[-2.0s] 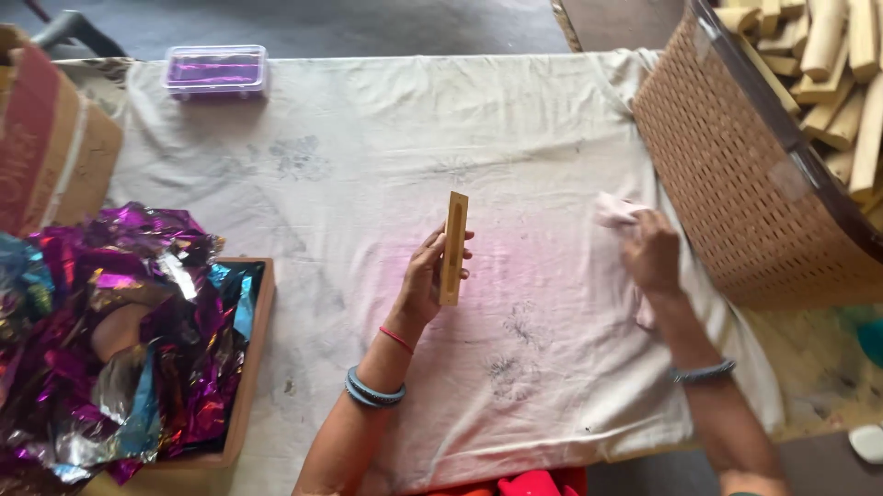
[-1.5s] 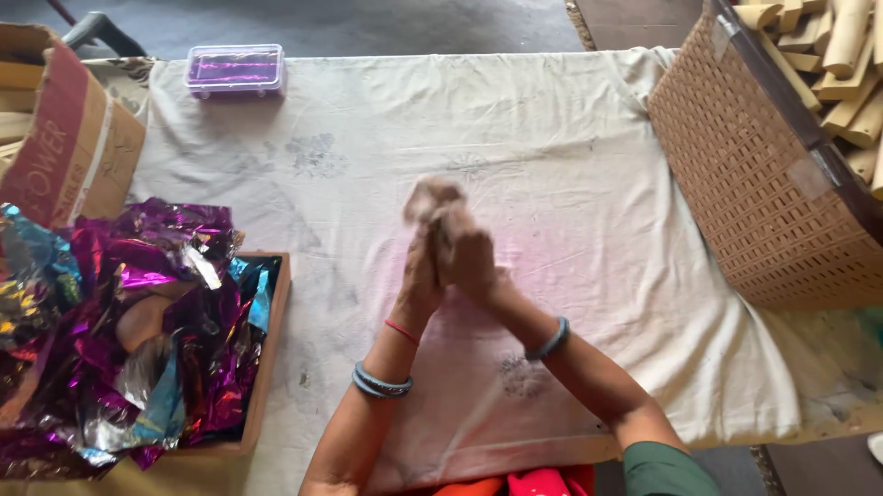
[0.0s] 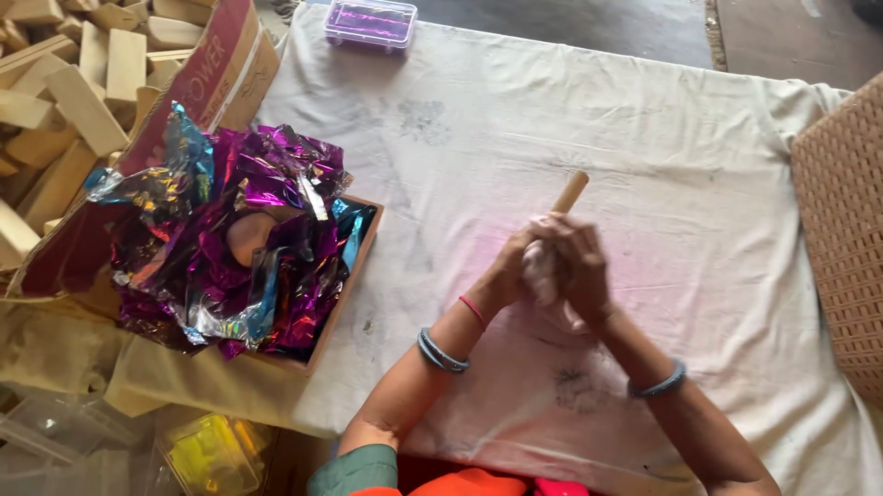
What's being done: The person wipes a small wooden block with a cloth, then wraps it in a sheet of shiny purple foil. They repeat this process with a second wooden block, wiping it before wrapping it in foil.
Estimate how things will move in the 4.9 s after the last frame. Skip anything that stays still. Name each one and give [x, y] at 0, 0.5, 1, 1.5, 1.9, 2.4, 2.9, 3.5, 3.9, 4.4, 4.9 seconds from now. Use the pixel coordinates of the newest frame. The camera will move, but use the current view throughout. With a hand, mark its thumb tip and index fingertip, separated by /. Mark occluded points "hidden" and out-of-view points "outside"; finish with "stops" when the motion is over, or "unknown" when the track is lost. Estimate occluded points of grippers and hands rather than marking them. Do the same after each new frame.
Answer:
grooved wooden block: [563, 205] [532, 221] [548, 232] [574, 192] [541, 217] [541, 233] [533, 206] [537, 210] [542, 221] [537, 209] [535, 219]
pale pink cloth: [544, 273] [561, 247] [568, 168] [546, 225] [584, 205] [561, 221] [554, 238] [572, 184] [574, 224] [544, 239] [540, 264]
left hand: [542, 223]/[560, 231] [520, 217]/[537, 221] [520, 214]/[561, 237] [516, 210]/[554, 203] [527, 214]/[551, 226] [521, 216]/[549, 241] [536, 219]/[545, 213] [523, 208]/[539, 228] [530, 212]/[546, 235] [526, 216]/[542, 213] [522, 210]/[543, 207]
right hand: [553, 239]/[547, 221] [562, 255]/[561, 245] [572, 156]/[567, 134] [534, 221]/[533, 191] [609, 169]/[604, 181] [558, 188]/[573, 170] [525, 269]/[545, 227] [553, 197]/[558, 183] [569, 230]/[565, 225] [537, 250]/[542, 224] [532, 282]/[532, 249]

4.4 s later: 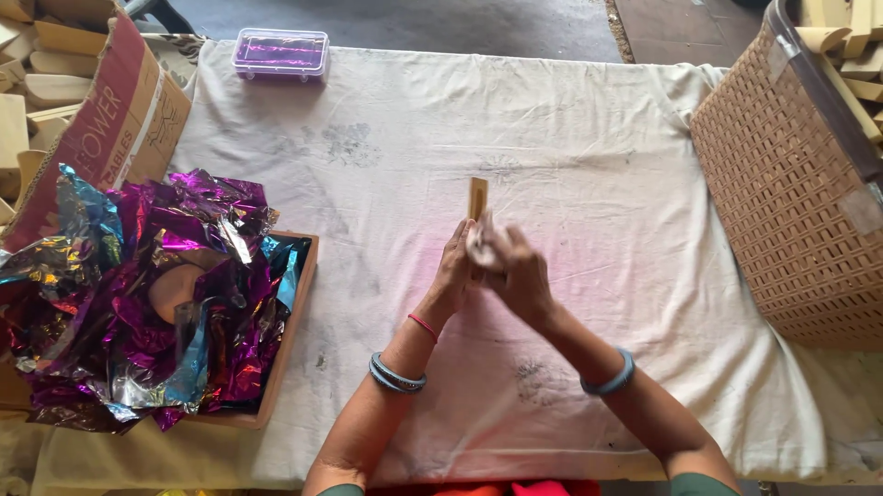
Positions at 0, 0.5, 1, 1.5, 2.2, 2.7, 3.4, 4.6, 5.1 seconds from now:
grooved wooden block: [476, 216] [475, 226] [488, 274] [484, 282] [490, 307] [498, 299] [499, 308] [484, 249] [472, 245]
pale pink cloth: [483, 245] [482, 271] [498, 225] [496, 227] [490, 245] [501, 210] [474, 230] [485, 305] [476, 290]
left hand: [466, 225]/[481, 219] [461, 219]/[481, 214] [477, 228]/[501, 218] [480, 235]/[496, 219] [473, 231]/[510, 226] [525, 260]/[525, 256] [476, 246]/[493, 224] [469, 220]/[489, 203] [462, 234]/[472, 221]
right hand: [481, 256]/[482, 231] [481, 288]/[475, 256] [490, 247]/[493, 211] [486, 237]/[497, 215] [482, 264]/[488, 233] [510, 204]/[514, 209] [482, 235]/[494, 204] [492, 308]/[484, 275] [483, 300]/[474, 276]

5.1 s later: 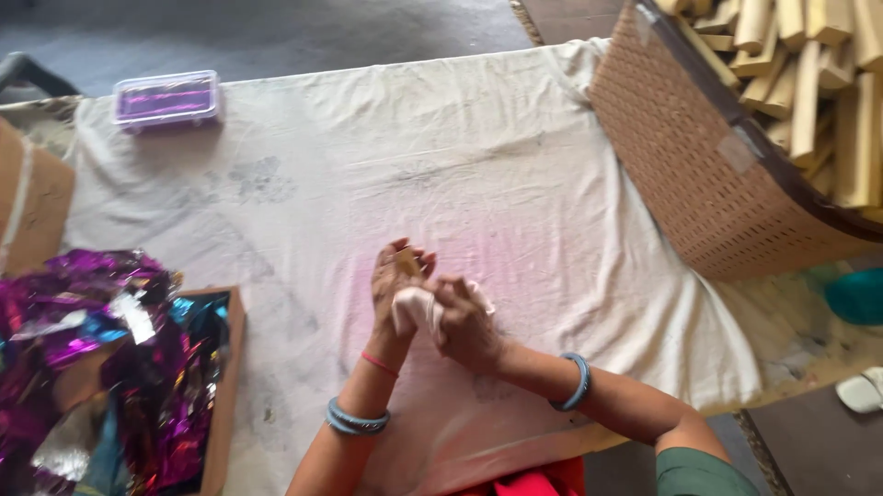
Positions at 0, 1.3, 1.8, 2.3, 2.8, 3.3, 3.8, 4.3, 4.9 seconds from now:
grooved wooden block: [407, 265] [355, 277] stops
grooved wooden block: hidden hidden [821, 102] [450, 254] [439, 266] [413, 251] [411, 240] [432, 290] [389, 256]
pale pink cloth: [418, 310] [611, 279] [611, 279] [611, 279] [603, 284] [416, 244] [425, 272] [401, 218] [418, 322]
left hand: [393, 256]/[402, 241] [450, 280]/[452, 270] [455, 282]/[458, 275] [432, 243]/[425, 227] [419, 239]/[442, 225] [404, 242]/[403, 217] [401, 239]/[397, 211] [399, 243]/[416, 223] [363, 239]/[370, 219]
right hand: [426, 319]/[411, 298] outside [819, 138]/[840, 131] [477, 274]/[480, 287] [596, 295]/[597, 271] [415, 243]/[415, 229] [416, 274]/[417, 256] [395, 214]/[399, 201] [415, 304]/[417, 276]

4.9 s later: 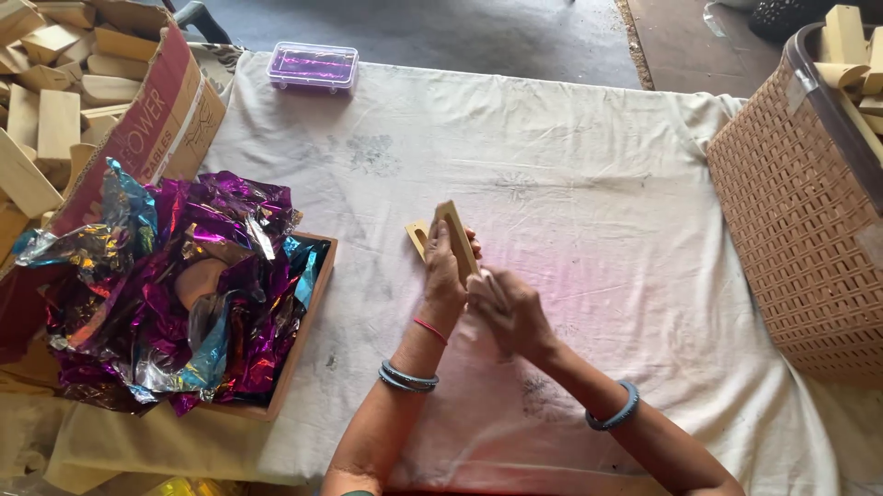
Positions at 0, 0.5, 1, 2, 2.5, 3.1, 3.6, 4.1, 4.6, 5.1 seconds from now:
grooved wooden block: [418, 240] [418, 240] [418, 240] [418, 240] [418, 240] [418, 240] [418, 240] [442, 245] [462, 249] [490, 256]
grooved wooden block: [458, 244] [473, 249] [463, 223] [490, 277] [450, 241] [490, 314] [475, 231] [426, 252] [422, 251] [476, 256]
pale pink cloth: [479, 310] [477, 303] [458, 263] [482, 196] [470, 277] [478, 257] [478, 258] [702, 298] [679, 313] [679, 313]
left hand: [439, 222]/[448, 206] [466, 231]/[497, 217] [455, 229]/[475, 208] [478, 232]/[496, 215] [436, 218]/[446, 206] [466, 227]/[486, 202] [463, 231]/[472, 208] [390, 200]/[400, 192] [389, 210]/[401, 203] [466, 224]/[476, 213]
right hand: [476, 293]/[484, 267] [510, 273]/[509, 243] [461, 271]/[469, 231] [481, 190]/[486, 189] [459, 286]/[477, 261] [480, 261]/[483, 222] [483, 269]/[482, 235] [603, 273]/[622, 244] [479, 254]/[476, 244] [496, 279]/[507, 246]

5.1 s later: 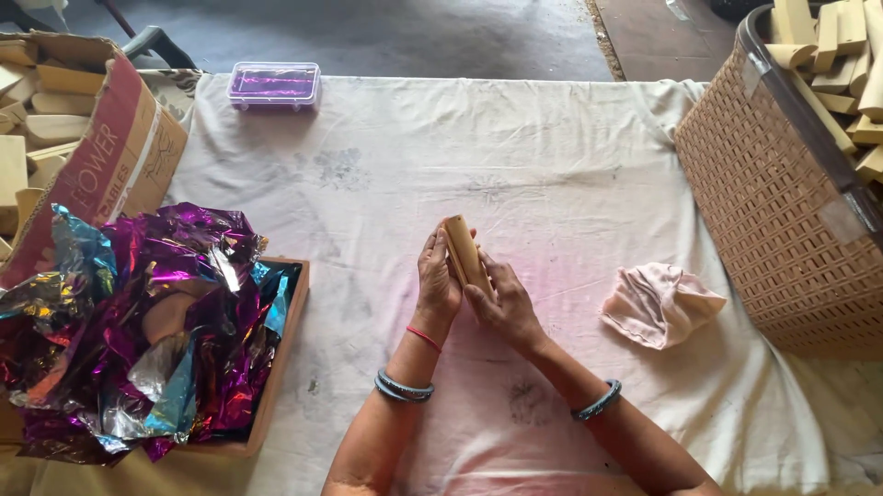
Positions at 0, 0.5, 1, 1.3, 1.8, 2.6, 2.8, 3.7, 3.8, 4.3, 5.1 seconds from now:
grooved wooden block: [466, 258] [455, 260] [464, 260] [461, 257] [489, 248] [451, 255] [471, 257] [480, 254] [480, 254] [482, 254] [486, 258]
grooved wooden block: [453, 259] [449, 263] [461, 264] [458, 258] [483, 247] [455, 260] [476, 264] [486, 265] [485, 264] [487, 267] [491, 268]
left hand: [440, 228]/[449, 216] [452, 233]/[444, 212] [463, 237]/[480, 234] [465, 235]/[473, 226] [502, 263]/[497, 248] [460, 231]/[436, 216] [445, 239]/[441, 240] [454, 270]/[454, 252] [453, 266]/[456, 250] [462, 272]/[462, 244] [459, 279]/[456, 236]
right hand: [473, 281]/[482, 247] [460, 293]/[476, 249] [471, 287]/[474, 253] [468, 291]/[468, 265] [479, 292]/[477, 277] [477, 285]/[479, 257] [499, 276]/[497, 242] [515, 272]/[506, 241] [515, 268]/[507, 240] [513, 270]/[506, 242] [517, 276]/[512, 233]

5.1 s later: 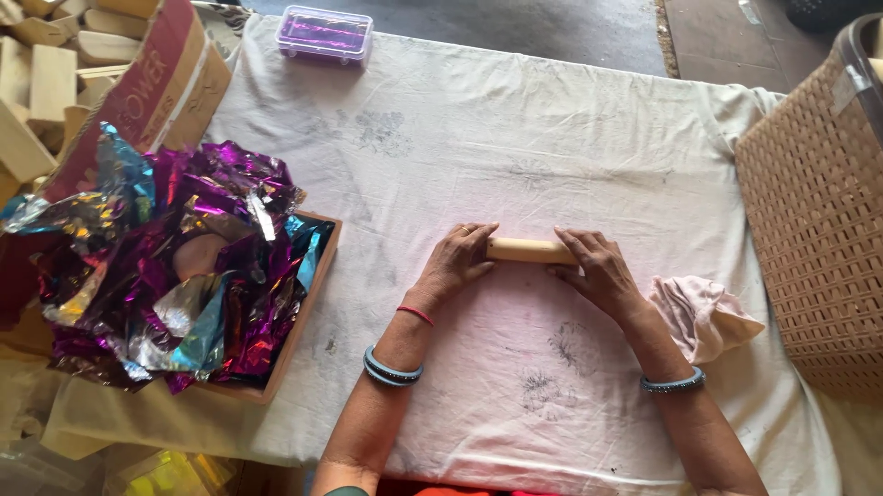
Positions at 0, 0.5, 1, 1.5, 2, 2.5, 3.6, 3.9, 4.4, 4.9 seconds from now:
grooved wooden block: [528, 249] [521, 248] [520, 247] [543, 265] stops
grooved wooden block: [528, 260] [533, 256] [537, 251] [541, 246] [541, 246] [541, 246] [541, 246] [541, 246] [541, 246] hidden
purple foil sheet: hidden hidden hidden hidden [228, 180] [261, 200] [438, 187] [499, 214] [490, 218] [491, 206]
left hand: [494, 267]/[497, 223] [487, 262]/[492, 218] [489, 263]/[490, 214] [504, 250]/[491, 210] [515, 253]/[498, 211] [466, 323]/[466, 280] [366, 218]/[337, 187] [506, 205]/[477, 159] [486, 177]/[479, 198] [456, 154]/[459, 163]
right hand: [553, 273]/[556, 228] [544, 267]/[539, 234] [542, 269]/[539, 231] [384, 243]/[373, 212] [225, 247]/[222, 214] [269, 194]/[281, 188] [534, 135]/[532, 142] [564, 160]/[561, 160] [551, 182]/[554, 189] [491, 206]/[506, 151]

